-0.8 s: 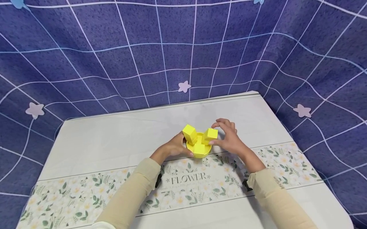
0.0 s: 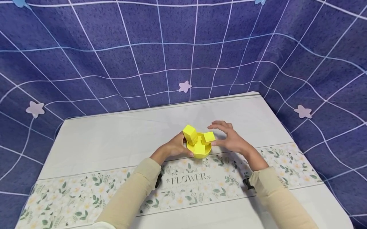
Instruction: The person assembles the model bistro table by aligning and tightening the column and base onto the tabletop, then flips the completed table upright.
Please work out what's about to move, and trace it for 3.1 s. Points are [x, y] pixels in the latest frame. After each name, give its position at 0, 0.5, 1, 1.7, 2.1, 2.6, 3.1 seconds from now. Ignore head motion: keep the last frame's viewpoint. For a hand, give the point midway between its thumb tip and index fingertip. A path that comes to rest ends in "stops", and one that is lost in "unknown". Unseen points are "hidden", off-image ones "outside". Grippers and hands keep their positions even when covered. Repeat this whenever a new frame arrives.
right hand: [206, 136] [204, 137] [202, 136] [200, 130] [205, 130] [207, 132] [207, 133]

